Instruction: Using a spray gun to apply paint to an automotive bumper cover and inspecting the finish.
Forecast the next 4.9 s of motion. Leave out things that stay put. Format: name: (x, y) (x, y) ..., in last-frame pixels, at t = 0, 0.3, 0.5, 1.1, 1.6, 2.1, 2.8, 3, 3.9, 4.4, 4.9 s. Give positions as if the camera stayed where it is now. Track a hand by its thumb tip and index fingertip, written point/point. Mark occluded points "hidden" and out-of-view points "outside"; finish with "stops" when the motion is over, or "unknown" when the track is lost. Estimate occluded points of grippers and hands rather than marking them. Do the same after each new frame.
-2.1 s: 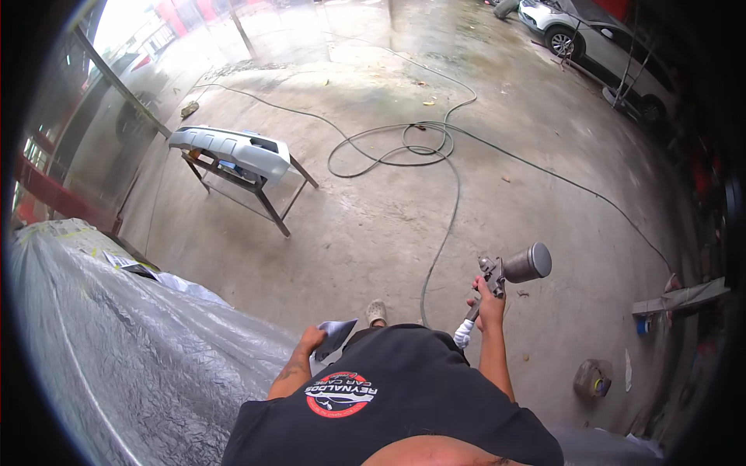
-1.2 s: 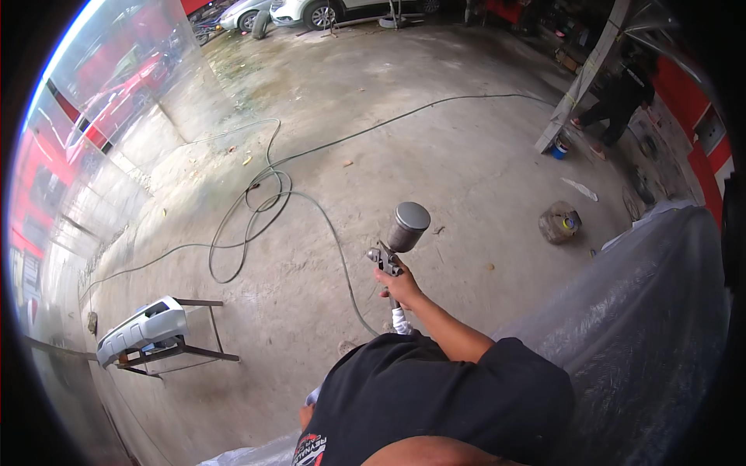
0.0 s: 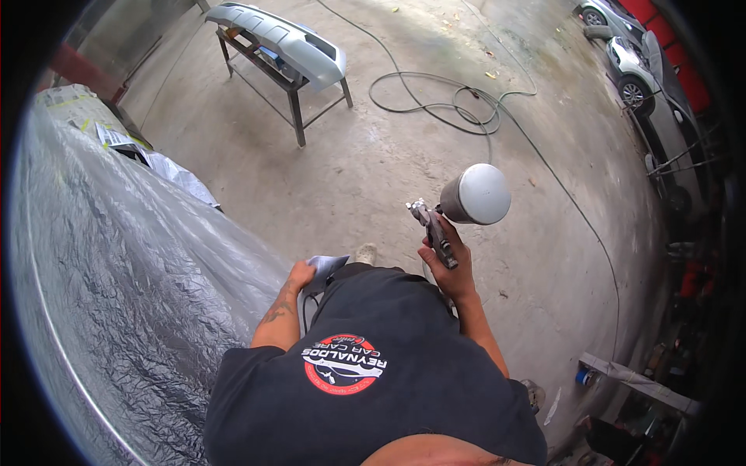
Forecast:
metal spray gun with paint cup and air hose: (449, 217) (448, 184) (449, 162) (461, 113) (459, 107) (438, 110) (452, 100) (453, 98) (448, 101) (426, 103) (429, 96)
folded piece of newspaper: (326, 268) (313, 260) (309, 258) (311, 215) (315, 217) (314, 190) (316, 193) (318, 189) stops
left hand: (314, 264)/(312, 264) (300, 251)/(299, 252) (297, 250)/(294, 251) (301, 208)/(299, 211) (304, 207)/(301, 212) (304, 183)/(301, 187) (305, 185)/(303, 190) (306, 182)/(305, 187) (309, 184)/(308, 188) stops
right hand: (424, 245)/(434, 212) (427, 208)/(439, 177) (428, 185)/(440, 157) (446, 132)/(450, 112) (446, 123)/(449, 107) (431, 128)/(430, 111) (440, 117)/(444, 101) (440, 115)/(445, 100) (435, 119)/(440, 103) (420, 124)/(419, 105) (421, 118)/(423, 99)

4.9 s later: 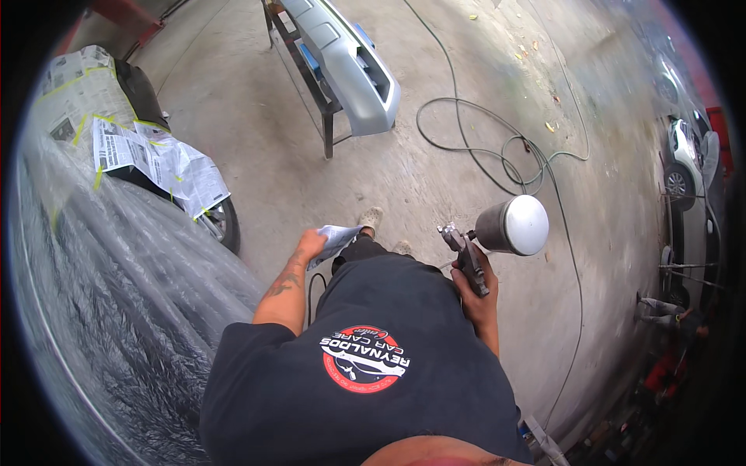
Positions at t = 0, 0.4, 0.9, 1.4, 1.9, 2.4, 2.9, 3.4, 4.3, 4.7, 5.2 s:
metal spray gun with paint cup and air hose: (476, 241) (468, 239) (466, 236) (466, 237) (466, 235) (462, 232) (435, 198) (372, 149) (343, 58) (342, 55) (337, 61)
folded piece of newspaper: (335, 241) (335, 239) (335, 236) (334, 236) (333, 240) (320, 254) (293, 273) (241, 252) (208, 232) (200, 218) (201, 222)
left hand: (326, 233)/(323, 232) (327, 231)/(324, 233) (325, 230)/(324, 230) (325, 230)/(324, 230) (322, 234)/(320, 233) (309, 251)/(306, 250) (284, 265)/(283, 266) (232, 249)/(233, 252) (196, 226)/(198, 232) (187, 212)/(189, 218) (188, 216)/(190, 220)
right hand: (455, 269)/(467, 240) (450, 269)/(461, 238) (449, 266)/(460, 235) (449, 267)/(460, 235) (450, 267)/(460, 235) (447, 264)/(454, 234) (417, 227)/(425, 199) (350, 161)/(361, 155) (322, 63)/(337, 58) (324, 61)/(333, 59) (319, 67)/(334, 62)

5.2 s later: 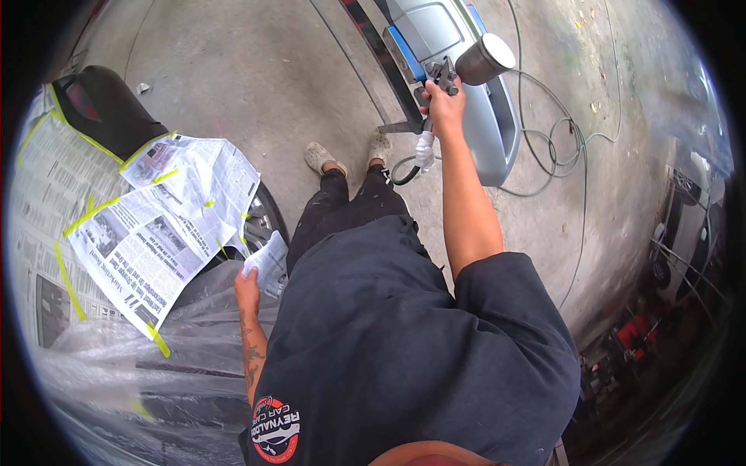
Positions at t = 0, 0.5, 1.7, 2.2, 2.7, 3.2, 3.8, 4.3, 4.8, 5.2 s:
left hand: (253, 265)/(251, 262) (256, 267)/(255, 264) (259, 264)/(256, 262) (260, 262)/(258, 260) (263, 263)/(260, 261) (264, 262)/(262, 259) (264, 261)/(261, 257) stops

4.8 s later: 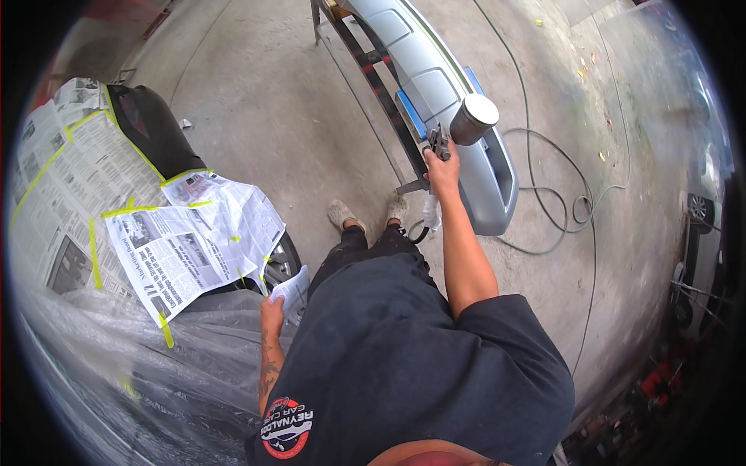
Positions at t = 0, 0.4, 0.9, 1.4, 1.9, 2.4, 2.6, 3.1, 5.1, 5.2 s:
metal spray gun with paint cup and air hose: (449, 136) (449, 135) (450, 135) (452, 136) (452, 135) (448, 141) (448, 143) (449, 153) (486, 413) (487, 416)
folded piece of newspaper: (293, 291) (292, 290) (293, 289) (295, 287) (297, 285) (296, 285) (296, 286) (289, 276) (510, 420) (512, 423)
left hand: (281, 294)/(279, 292) (282, 293)/(281, 292) (284, 291)/(283, 290) (286, 290)/(284, 288) (288, 289)/(286, 286) (288, 288)/(286, 286) (289, 288)/(285, 287) (281, 278)/(278, 273) (489, 430)/(516, 426) (491, 432)/(517, 427)
right hand: (426, 148)/(438, 133) (426, 148)/(441, 132) (427, 147)/(441, 133) (430, 149)/(442, 134) (431, 148)/(443, 135) (427, 153)/(441, 138) (427, 156)/(440, 140) (427, 165)/(447, 145) (462, 402)/(483, 394) (464, 404)/(484, 396)

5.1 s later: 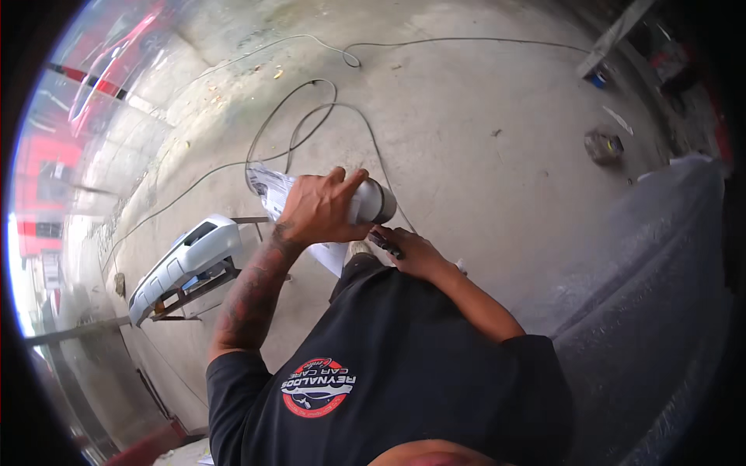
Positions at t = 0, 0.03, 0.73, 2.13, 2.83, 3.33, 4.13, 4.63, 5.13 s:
metal spray gun with paint cup and air hose: (377, 221) (381, 219) (425, 114) (633, 85) (663, 100) (668, 109) (691, 132) (699, 144) (708, 165)
folded piece of newspaper: (291, 213) (295, 207) (365, 38) (480, 51) (554, 43) (585, 60) (627, 80) (642, 96) (681, 131)
left hand: (367, 223)/(363, 171) (370, 219)/(369, 168) (422, 93)/(440, 57) (482, 49)/(476, 46) (555, 40)/(550, 40) (585, 55)/(581, 54) (626, 75)/(624, 75) (642, 93)/(640, 91) (681, 126)/(680, 125)
right hand: (390, 250)/(376, 221) (392, 247)/(379, 219) (423, 159)/(418, 128) (621, 76)/(629, 81) (655, 91)/(660, 97) (663, 101)/(666, 106) (687, 126)/(689, 129) (696, 137)/(698, 143) (705, 158)/(707, 164)

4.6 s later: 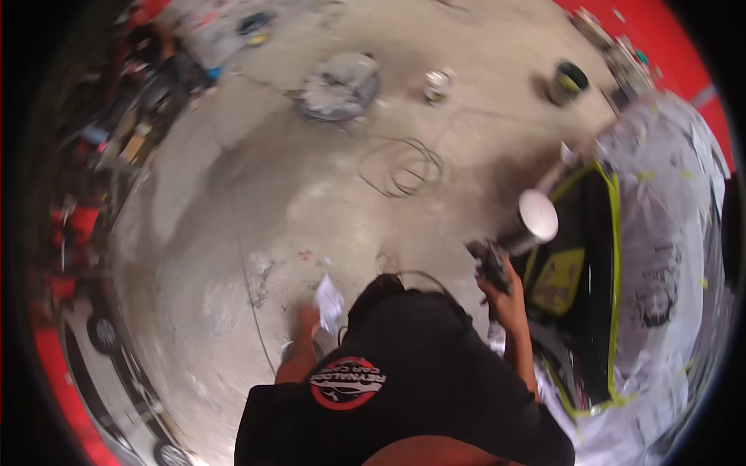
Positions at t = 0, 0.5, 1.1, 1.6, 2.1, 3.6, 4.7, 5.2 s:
metal spray gun with paint cup and air hose: (501, 250) (535, 142) (504, 29) (429, 6) (420, 7) (490, 51) (510, 138) (519, 130)
folded piece of newspaper: (329, 303) (379, 148) (382, 172) (404, 115) (514, 102) (580, 73) (517, 116) (522, 111)
left hand: (322, 306)/(318, 306) (365, 149)/(363, 152) (369, 172)/(370, 179) (398, 123)/(398, 129) (525, 105)/(523, 109) (601, 78)/(601, 82) (505, 127)/(504, 130) (512, 122)/(511, 125)
right hand: (482, 282)/(494, 250) (520, 157)/(528, 139) (498, 39)/(495, 34) (437, 13)/(422, 7) (436, 9)/(417, 11) (505, 54)/(497, 62) (520, 136)/(515, 146) (526, 129)/(525, 135)

